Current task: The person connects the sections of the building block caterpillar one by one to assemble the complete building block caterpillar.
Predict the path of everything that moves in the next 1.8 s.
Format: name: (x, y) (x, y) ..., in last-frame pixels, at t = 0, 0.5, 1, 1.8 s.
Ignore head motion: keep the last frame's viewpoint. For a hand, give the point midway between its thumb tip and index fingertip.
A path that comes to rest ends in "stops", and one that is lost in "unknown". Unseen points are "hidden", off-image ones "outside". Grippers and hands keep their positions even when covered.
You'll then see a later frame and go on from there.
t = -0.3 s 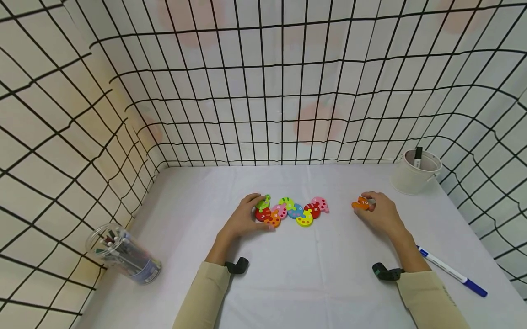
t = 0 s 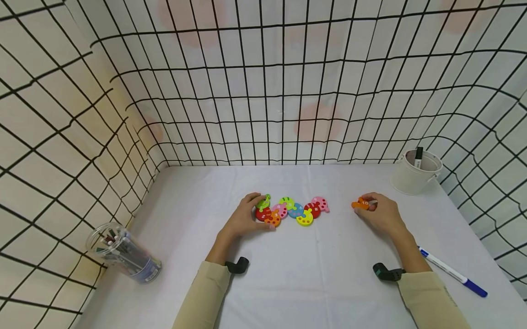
orange caterpillar block: (361, 204) (357, 205) (345, 206) (332, 209)
right hand: (361, 204) (357, 204) (347, 205) (333, 209)

